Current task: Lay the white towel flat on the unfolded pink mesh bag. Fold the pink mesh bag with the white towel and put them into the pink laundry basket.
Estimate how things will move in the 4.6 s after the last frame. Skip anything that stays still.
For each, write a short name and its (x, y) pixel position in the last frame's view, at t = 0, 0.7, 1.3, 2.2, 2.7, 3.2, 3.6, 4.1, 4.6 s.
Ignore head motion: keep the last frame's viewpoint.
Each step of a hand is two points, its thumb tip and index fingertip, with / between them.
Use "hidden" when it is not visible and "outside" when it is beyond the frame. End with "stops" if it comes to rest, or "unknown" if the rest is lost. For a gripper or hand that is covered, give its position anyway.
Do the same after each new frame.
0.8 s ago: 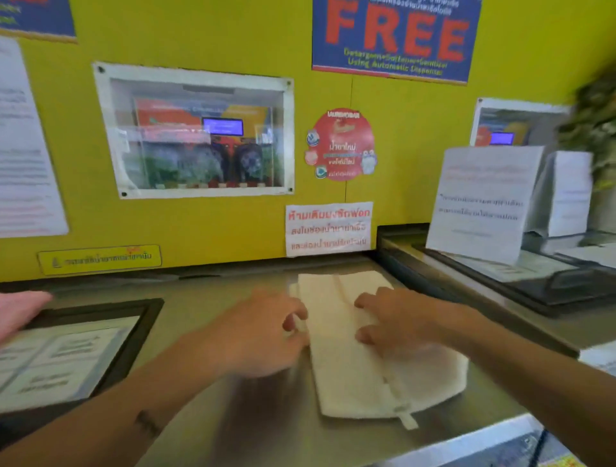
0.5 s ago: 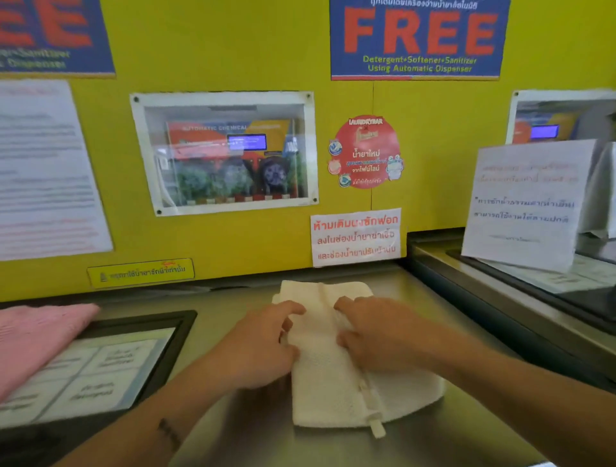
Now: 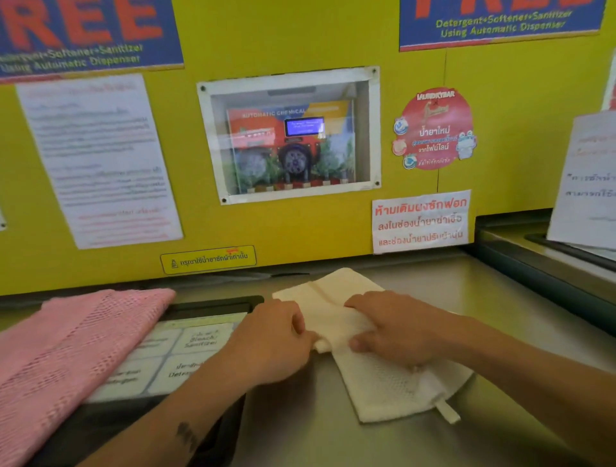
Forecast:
white towel: (371, 349) (339, 294) outside outside outside outside outside outside outside
pink mesh bag: (63, 356) (63, 356) (63, 356) (63, 356) (63, 356) (63, 356) outside outside (34, 372)
left hand: (321, 326)/(308, 326) (286, 279)/(295, 242) outside outside outside outside outside outside outside
right hand: (347, 334)/(339, 303) (346, 263)/(339, 253) (90, 270)/(70, 290) (67, 333)/(68, 314) (12, 395)/outside outside outside outside (59, 297)/(57, 273)

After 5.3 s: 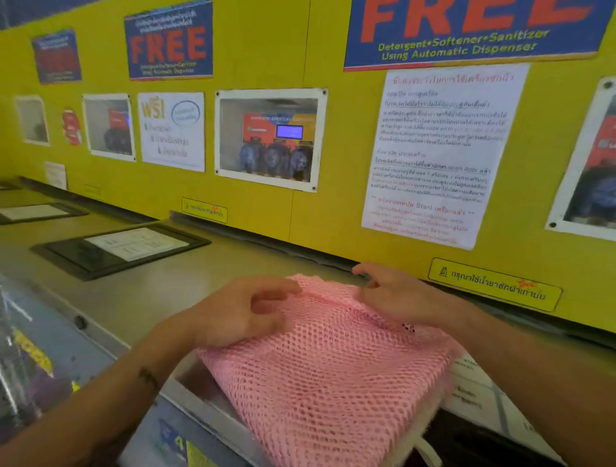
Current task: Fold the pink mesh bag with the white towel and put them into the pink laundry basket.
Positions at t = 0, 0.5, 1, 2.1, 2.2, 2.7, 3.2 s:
white towel: (424, 424) (375, 438) outside hidden hidden hidden outside
pink mesh bag: (332, 371) (333, 389) outside hidden hidden outside outside
left hand: (299, 328)/(308, 291) (257, 338)/(234, 329) outside/(197, 398) unknown
right hand: (357, 293)/(351, 269) (359, 335)/(352, 279) (359, 414)/(302, 339) unknown

